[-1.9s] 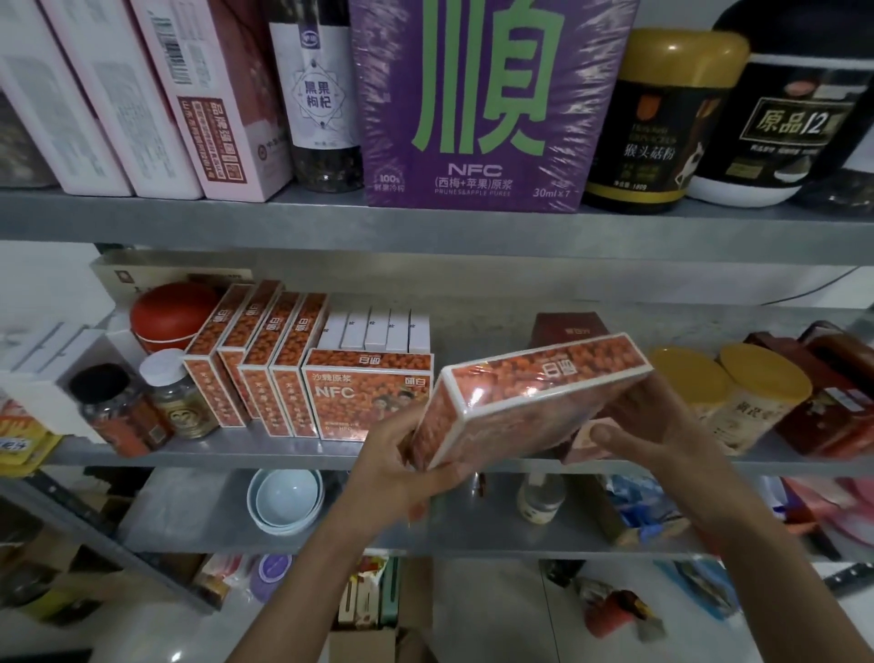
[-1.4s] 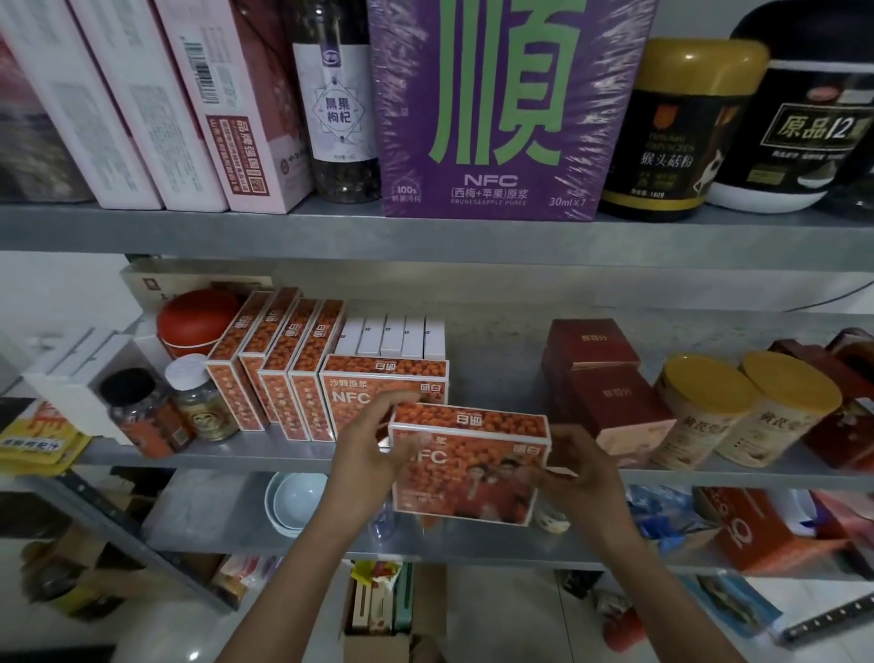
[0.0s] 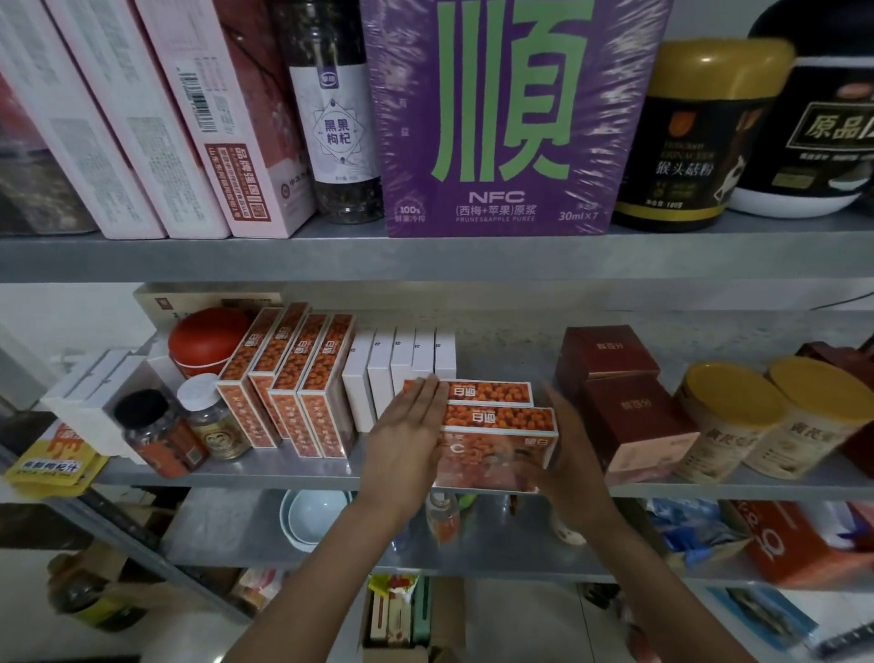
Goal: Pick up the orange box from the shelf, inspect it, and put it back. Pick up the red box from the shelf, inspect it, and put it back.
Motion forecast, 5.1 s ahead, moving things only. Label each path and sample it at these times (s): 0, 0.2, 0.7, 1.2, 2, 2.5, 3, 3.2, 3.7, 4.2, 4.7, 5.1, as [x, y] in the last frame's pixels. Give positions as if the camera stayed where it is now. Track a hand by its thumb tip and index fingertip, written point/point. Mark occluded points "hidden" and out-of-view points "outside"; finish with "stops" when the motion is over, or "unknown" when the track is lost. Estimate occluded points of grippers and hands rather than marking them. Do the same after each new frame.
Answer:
orange NFC box: [492, 448] [515, 447] [523, 429] [505, 416] [516, 413] stops
orange NFC box: [478, 395] [508, 394] [517, 373] [503, 361] [516, 362] stops
red and pink cube box: [639, 427] [639, 427] [639, 427] [639, 427] [639, 427] [733, 418] outside outside outside outside outside outside
left hand: [437, 471]/[438, 398] [474, 472]/[474, 396] [486, 424]/[489, 361] [470, 395]/[480, 338] [511, 418]/[505, 339] [525, 414]/[528, 348] [739, 483]/[667, 390] [771, 469]/[697, 371] [787, 426]/[699, 390] [810, 416]/[695, 355] [791, 480]/[739, 328] [819, 477]/[738, 314]
right hand: [502, 444]/[527, 393] [546, 454]/[556, 378] [564, 439]/[560, 374] [532, 413]/[538, 358] [591, 431]/[629, 395] [591, 444]/[623, 402] [667, 413]/[665, 395] [715, 393]/[710, 364] outside/[823, 326] [820, 488]/[795, 345] [809, 482]/[799, 331] [832, 487]/[822, 326]

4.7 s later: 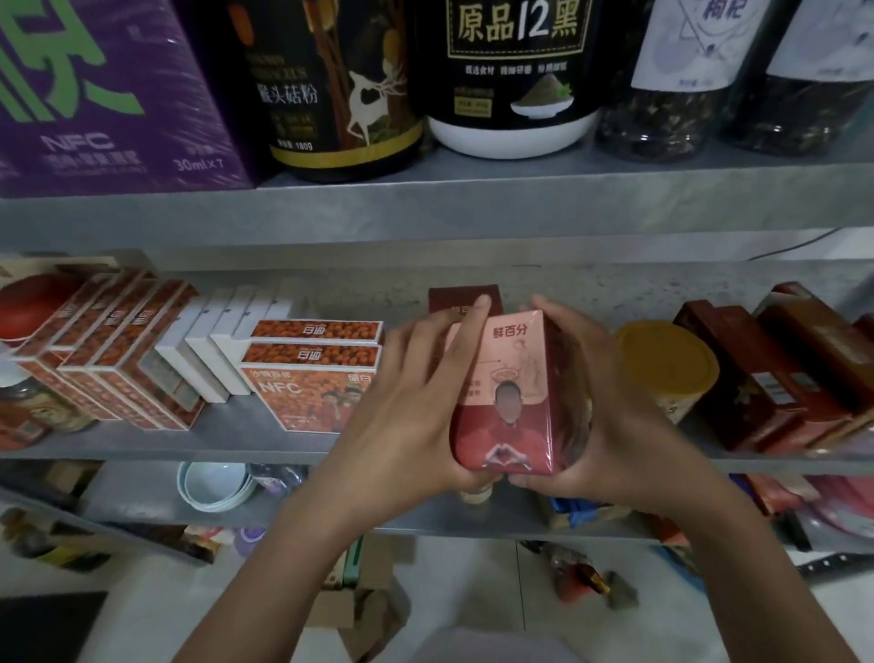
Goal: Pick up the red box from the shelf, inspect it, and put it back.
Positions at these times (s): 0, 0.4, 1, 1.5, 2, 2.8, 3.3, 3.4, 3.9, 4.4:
red and pink cube box: [508, 392] [446, 393] [466, 388] [464, 398] [480, 393] [491, 398] [480, 392] [477, 393] [477, 387] [461, 395]
left hand: [515, 474]/[482, 298] [490, 481]/[428, 285] [483, 462]/[428, 285] [494, 442]/[456, 307] [480, 462]/[404, 286] [492, 441]/[459, 318] [468, 428]/[392, 312] [480, 445]/[398, 322] [448, 447]/[431, 318] [421, 411]/[410, 287]
right hand: [505, 482]/[529, 303] [535, 487]/[586, 293] [501, 487]/[561, 304] [516, 476]/[568, 294] [523, 463]/[558, 293] [515, 462]/[559, 304] [508, 430]/[541, 294] [499, 439]/[529, 307] [514, 457]/[570, 293] [494, 440]/[526, 308]

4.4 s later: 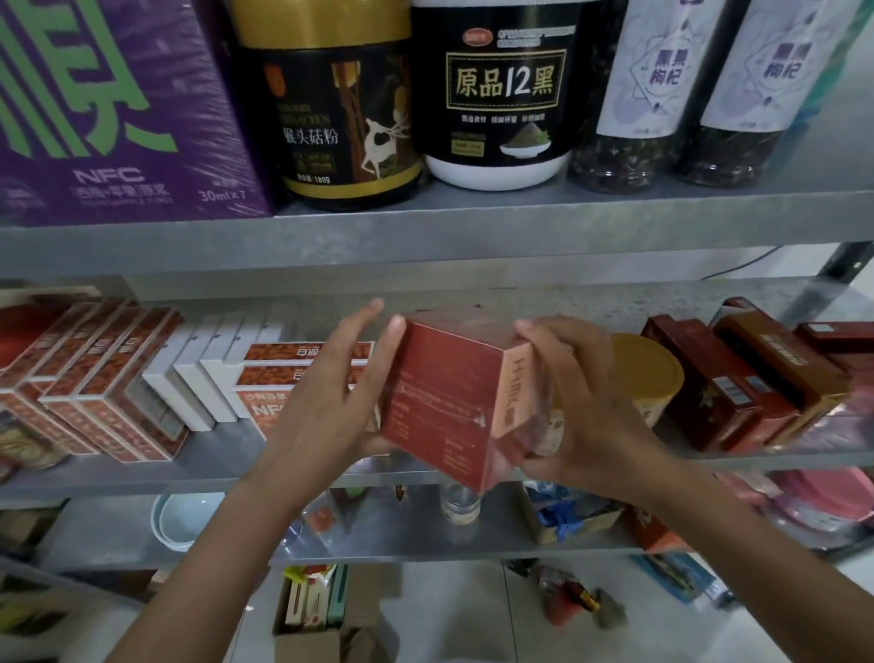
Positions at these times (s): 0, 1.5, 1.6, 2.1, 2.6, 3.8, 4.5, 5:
red and pink cube box: [462, 399] [443, 416] stops
red and pink cube box: [439, 312] [439, 312] [439, 312] [423, 328] [407, 330] hidden hidden hidden
left hand: [423, 418]/[413, 302] [376, 429]/[347, 358] [374, 432]/[347, 360] [372, 437]/[349, 362] [363, 436]/[351, 360] [457, 376]/[464, 377] [511, 392]/[423, 322] [489, 411]/[454, 335]
right hand: [490, 444]/[515, 319] [481, 367]/[451, 282] [489, 369]/[456, 291] [471, 380]/[461, 319] [456, 357]/[453, 272] [567, 346]/[530, 309] [531, 377]/[516, 348] [537, 370]/[526, 337]

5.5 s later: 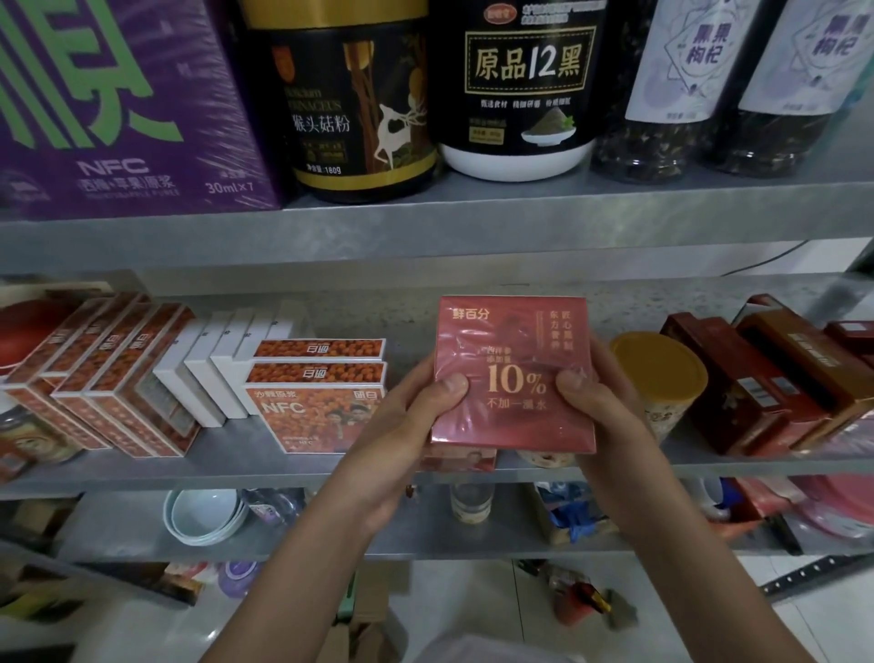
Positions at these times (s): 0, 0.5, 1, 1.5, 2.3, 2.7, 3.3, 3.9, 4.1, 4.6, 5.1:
red and pink cube box: [513, 373] [512, 377] [506, 370] [495, 353] [494, 391] [489, 353] [456, 307] [449, 328] stops
left hand: [480, 383]/[478, 362] [428, 354]/[468, 364] [454, 362]/[471, 356] [421, 344]/[466, 357] [417, 363]/[461, 364] [394, 338]/[393, 327] [378, 371]/[359, 353] [375, 375]/[358, 355] [376, 377]/[358, 357] [384, 375]/[355, 361] [386, 380]/[357, 347]
right hand: [556, 389]/[546, 317] [538, 377]/[566, 290] [529, 374]/[535, 322] [561, 372]/[504, 351] [553, 392]/[518, 304] [529, 362]/[525, 304] [464, 306]/[473, 257] [459, 335]/[450, 307] [435, 330]/[447, 312] [436, 428]/[414, 366] [442, 411]/[454, 347]

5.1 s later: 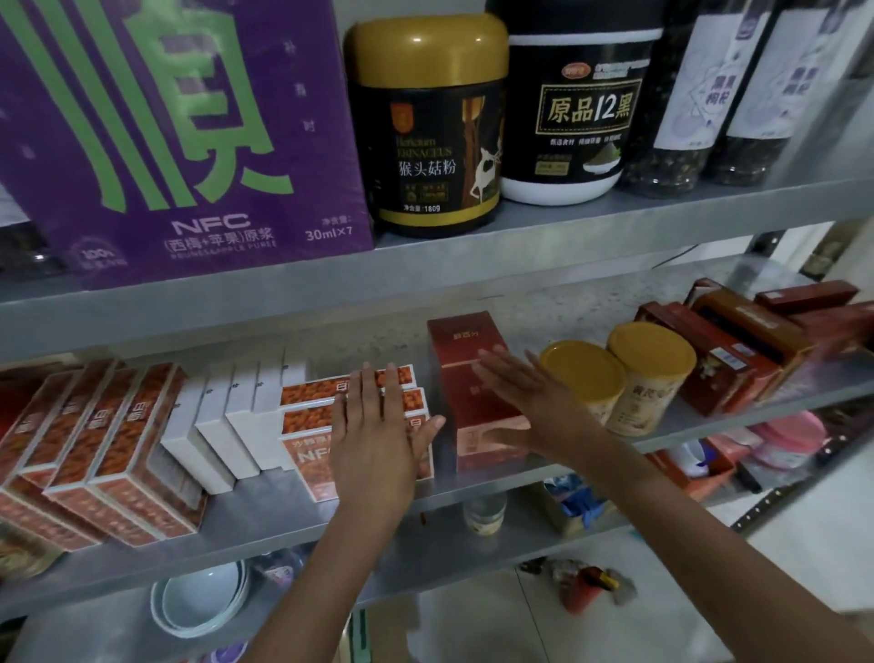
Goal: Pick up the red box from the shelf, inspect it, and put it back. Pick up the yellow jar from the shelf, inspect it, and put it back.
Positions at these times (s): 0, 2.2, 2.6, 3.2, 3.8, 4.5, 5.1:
beige can with yellow lid: [582, 385] hidden hidden [690, 512] [672, 500] [624, 504] [651, 502]

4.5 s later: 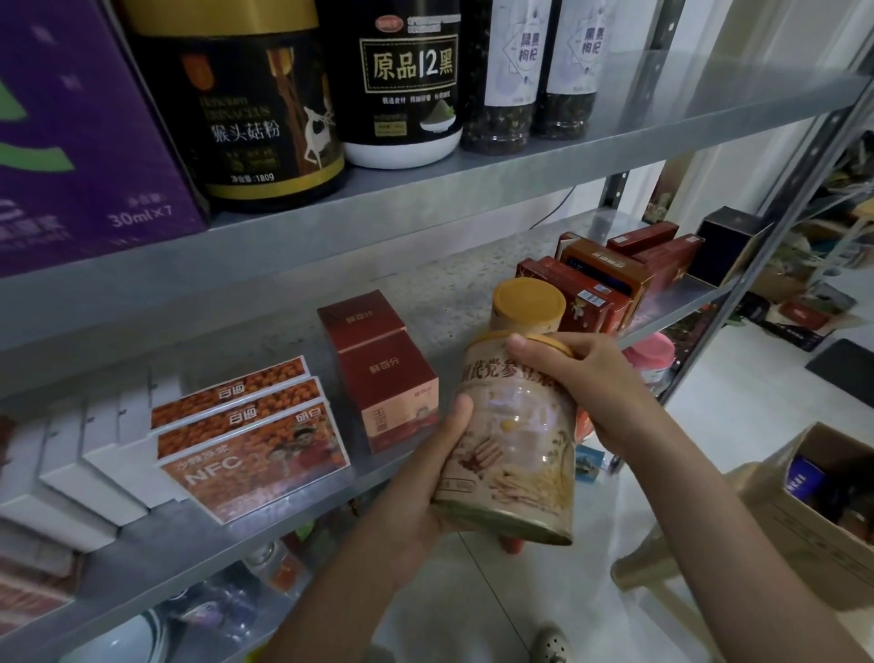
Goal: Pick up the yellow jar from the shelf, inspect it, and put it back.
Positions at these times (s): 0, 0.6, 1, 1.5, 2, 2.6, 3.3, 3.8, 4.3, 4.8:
beige can with yellow lid: [512, 437] [547, 416] [558, 408] [544, 393] [580, 424] [640, 394] [804, 278] [747, 267] [558, 311] [548, 298]
left hand: [465, 400]/[521, 407] [464, 405]/[527, 417] [509, 396]/[522, 391] [466, 400]/[543, 427] [511, 389]/[557, 410] [519, 392]/[572, 403] [545, 359]/[570, 358] [452, 373]/[420, 326] [435, 433]/[406, 372] [497, 355]/[466, 307]
right hand: [507, 347]/[502, 359] [568, 322]/[529, 342] [554, 326]/[524, 343] [555, 331]/[520, 337] [541, 337]/[527, 358] [581, 341]/[541, 364] [629, 310]/[546, 316] [540, 348]/[495, 272] [482, 369]/[429, 314] [515, 343]/[490, 271]

